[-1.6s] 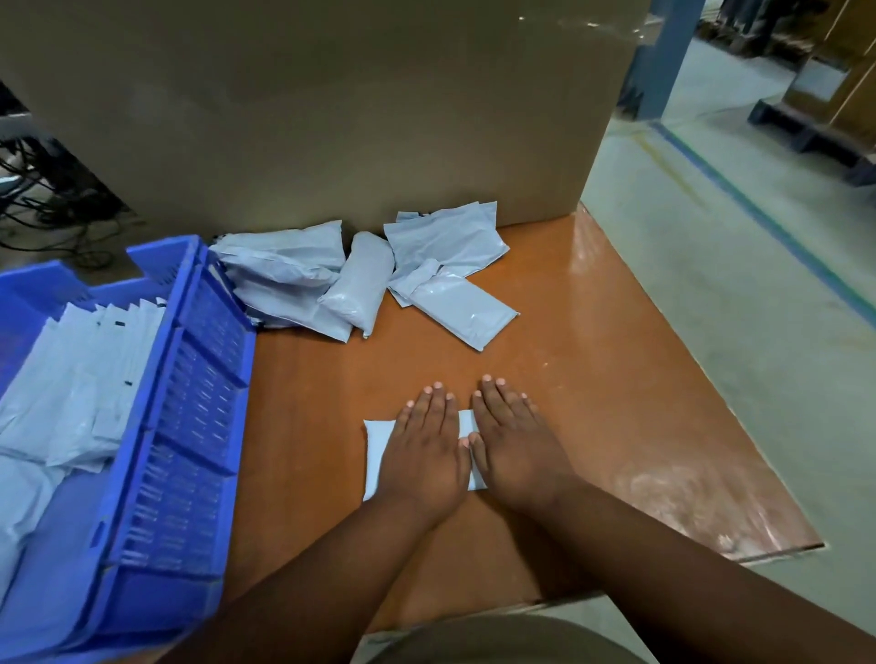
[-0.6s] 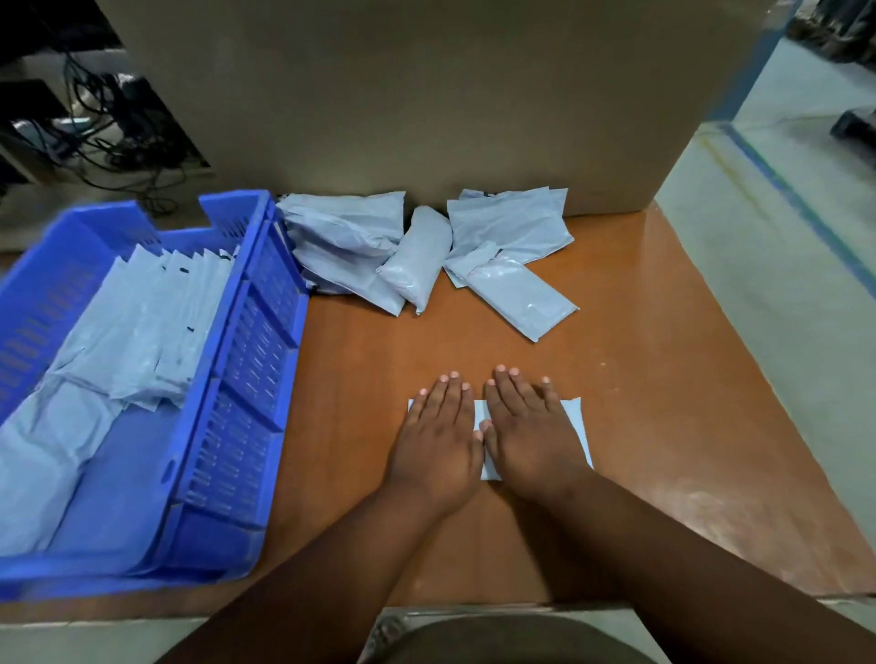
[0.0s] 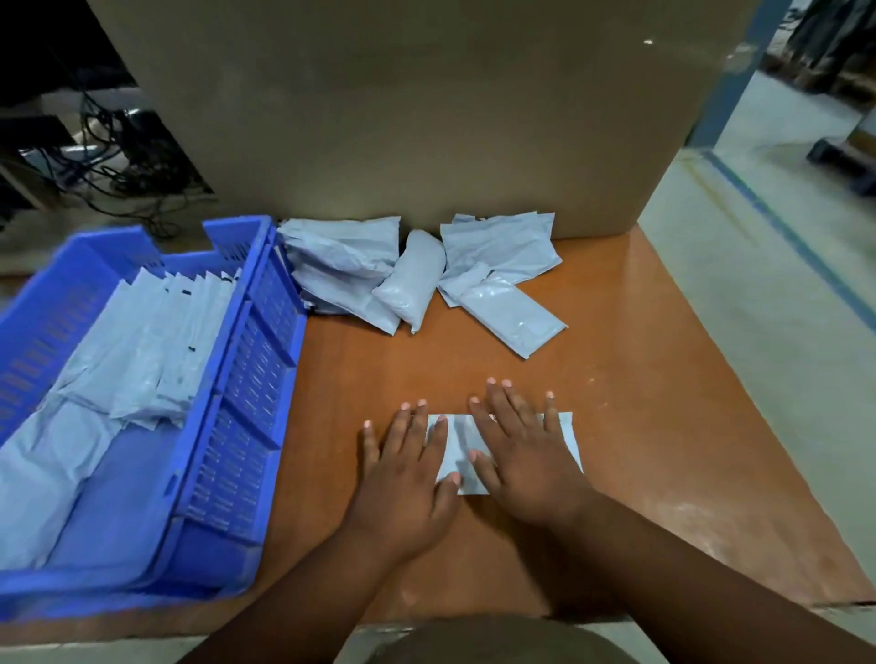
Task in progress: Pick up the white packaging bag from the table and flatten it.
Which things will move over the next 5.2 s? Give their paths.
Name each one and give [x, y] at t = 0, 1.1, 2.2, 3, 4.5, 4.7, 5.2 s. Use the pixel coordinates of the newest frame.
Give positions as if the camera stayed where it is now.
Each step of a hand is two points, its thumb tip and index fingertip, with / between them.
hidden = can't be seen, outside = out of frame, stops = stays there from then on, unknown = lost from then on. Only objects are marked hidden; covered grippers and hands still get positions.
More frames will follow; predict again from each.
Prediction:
white packaging bag: [493, 453] [489, 454] [491, 454] [501, 455] [490, 467] [491, 437] [306, 290]
left hand: [454, 470]/[443, 417] [506, 519]/[496, 438] [494, 436]/[488, 395] [435, 440]/[429, 396] [468, 461]/[457, 427] [453, 419]/[441, 402] [245, 296]/[210, 285]
right hand: [473, 448]/[476, 401] [503, 513]/[504, 435] [502, 435]/[494, 392] [565, 422]/[575, 379] [533, 437]/[539, 433] [537, 400]/[538, 397] [342, 216]/[346, 217]

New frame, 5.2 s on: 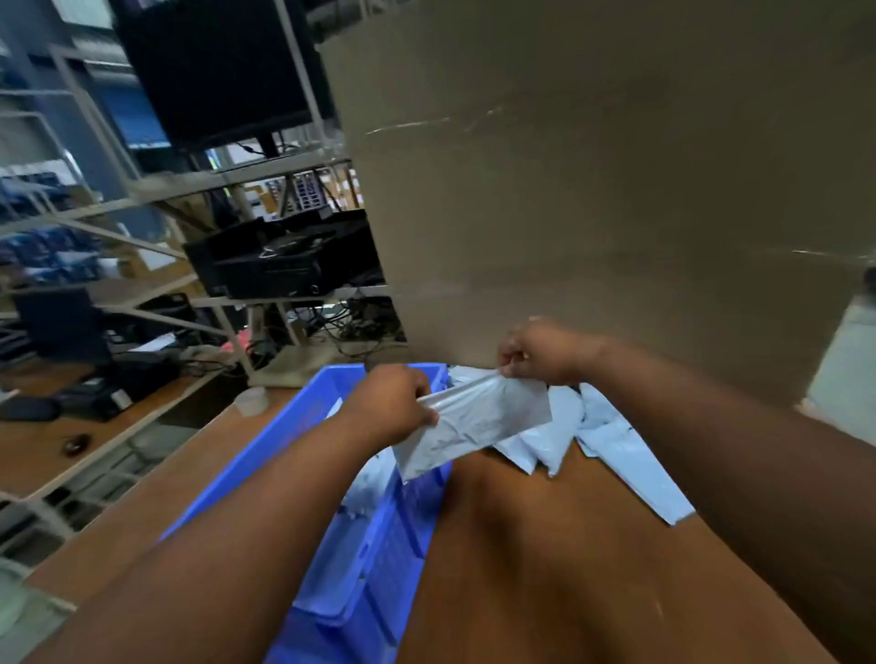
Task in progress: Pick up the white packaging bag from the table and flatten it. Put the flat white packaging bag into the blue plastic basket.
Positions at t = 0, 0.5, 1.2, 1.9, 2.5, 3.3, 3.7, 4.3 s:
white packaging bag: [472, 420] [246, 486] [268, 517] [282, 526] stops
white packaging bag: [632, 465] [632, 465] [632, 465] [632, 465] [632, 465] [649, 546] [623, 630] [617, 640]
left hand: [434, 419]/[415, 409] [236, 496]/[207, 485] [233, 524]/[240, 516] [311, 457]/[293, 438] [596, 452]/[579, 422] [641, 575]/[643, 515] outside/[621, 600] [630, 663]/[629, 601]
right hand: [505, 371]/[507, 372] [294, 414]/[293, 417] [290, 484]/[288, 488] [315, 423]/[311, 425] [626, 419]/[630, 384] [672, 581]/[657, 532] outside/[644, 622] [645, 640]/[644, 584]

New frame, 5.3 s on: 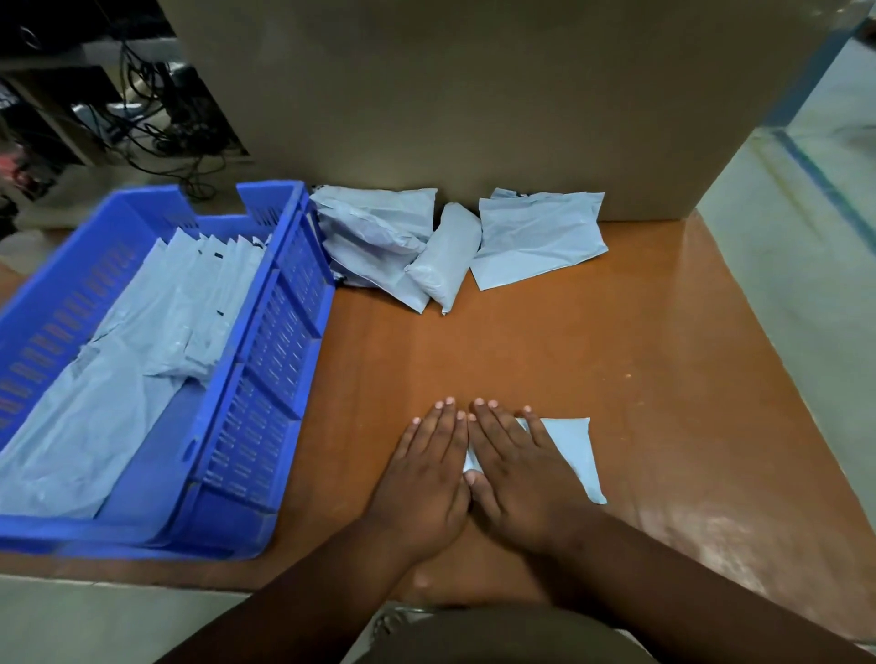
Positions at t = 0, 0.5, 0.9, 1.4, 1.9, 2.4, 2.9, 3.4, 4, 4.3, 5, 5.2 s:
white packaging bag: [512, 461] [505, 458] [508, 460] [515, 461] [509, 462] [506, 460] [518, 465] [509, 460] [519, 466] [523, 457] [273, 255] [112, 313]
left hand: [465, 470]/[463, 415] [495, 496]/[494, 424] [506, 533]/[496, 442] [462, 519]/[447, 442] [448, 515]/[443, 449] [473, 526]/[468, 452] [475, 506]/[457, 432] [491, 491]/[473, 423] [473, 499]/[474, 422] [465, 451]/[456, 430] [232, 286]/[188, 263] [101, 339]/[44, 319]
right hand: [474, 468]/[473, 416] [502, 490]/[497, 425] [516, 525]/[517, 447] [482, 530]/[481, 448] [457, 519]/[457, 450] [499, 523]/[503, 446] [559, 494]/[580, 420] [522, 494]/[539, 420] [550, 494]/[545, 429] [558, 442]/[551, 418] [349, 188]/[337, 172] [193, 212]/[175, 194]

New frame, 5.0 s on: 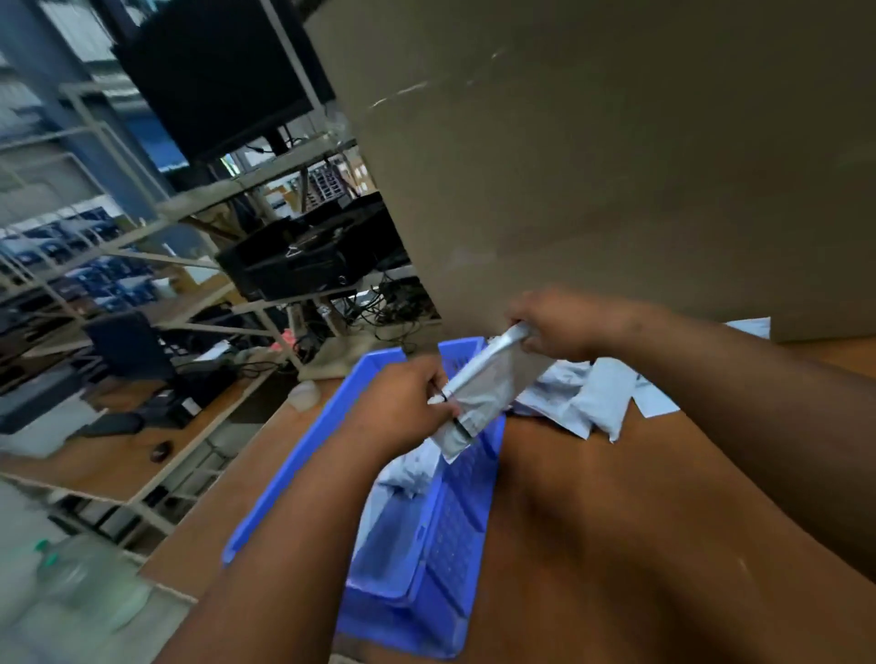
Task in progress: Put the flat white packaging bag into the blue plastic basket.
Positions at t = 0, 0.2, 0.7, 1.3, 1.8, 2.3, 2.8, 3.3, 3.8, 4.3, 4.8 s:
white packaging bag: [486, 390] [408, 425] [348, 500] [364, 514] [363, 510] [365, 518] [373, 534] [366, 555] [366, 550] [348, 549] [342, 526]
left hand: [455, 411]/[434, 397] [382, 444]/[361, 431] [314, 528]/[287, 508] [311, 535]/[313, 515] [333, 488]/[333, 480] [348, 486]/[359, 478] [334, 529]/[364, 485] [355, 496]/[367, 475] [343, 510]/[362, 488] [338, 500]/[352, 488] [434, 426]/[444, 408]
right hand: [527, 342]/[519, 333] [433, 365]/[425, 356] [344, 453]/[338, 446] [354, 479]/[343, 479] [369, 444]/[357, 439] [380, 451]/[368, 458] [374, 452]/[380, 453] [384, 422]/[380, 423] [409, 453]/[402, 449] [385, 455]/[392, 451] [442, 394]/[439, 394]

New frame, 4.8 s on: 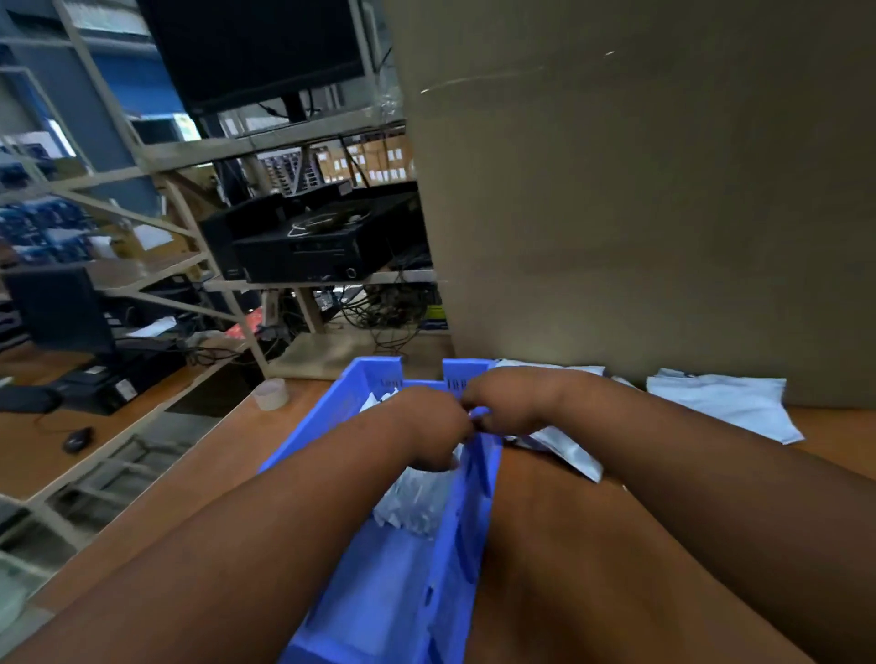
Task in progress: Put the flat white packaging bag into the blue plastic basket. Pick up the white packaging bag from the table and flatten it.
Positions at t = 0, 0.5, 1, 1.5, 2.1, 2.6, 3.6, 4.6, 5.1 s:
white packaging bag: [309, 563] [296, 538] stops
white packaging bag: [732, 419] [732, 419] [689, 442] [695, 472] [704, 659] outside outside outside outside
left hand: [459, 459]/[467, 438] [683, 494]/[676, 472] [711, 504]/[698, 463] [707, 528]/[689, 486] outside/[696, 651] outside/[740, 638] outside/[663, 611] outside/[788, 663] outside/[658, 628]
right hand: [471, 423]/[464, 421] [700, 466]/[675, 448] [745, 488]/[726, 459] [729, 492]/[712, 468] outside/[726, 610] outside/[770, 632] outside/[686, 612] outside outside/[687, 634]

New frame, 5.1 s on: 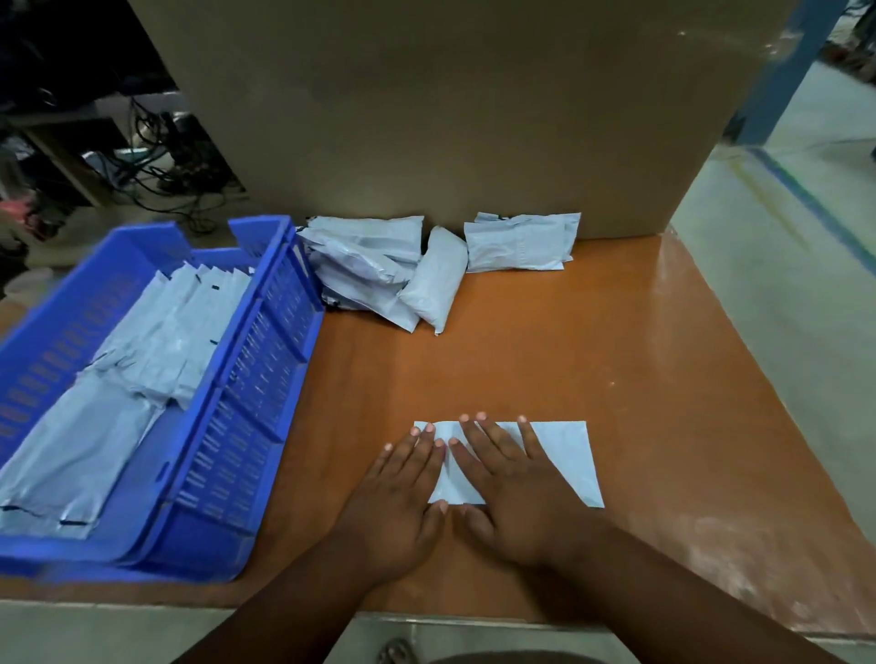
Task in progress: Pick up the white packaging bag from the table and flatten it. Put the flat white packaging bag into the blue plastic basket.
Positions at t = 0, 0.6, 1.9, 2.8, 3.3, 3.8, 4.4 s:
white packaging bag: [506, 463] [499, 462] [500, 460] [499, 455] [507, 450] [473, 309] [174, 312]
left hand: [440, 500]/[438, 443] [474, 506]/[478, 441] [458, 482]/[446, 427] [462, 468]/[453, 409] [477, 443]/[470, 408] [423, 314]/[409, 304] [97, 350]/[57, 347]
right hand: [458, 503]/[457, 442] [479, 496]/[486, 436] [525, 485]/[539, 428] [546, 464]/[542, 415] [547, 444]/[549, 425] [532, 272]/[524, 274] [213, 204]/[212, 202]

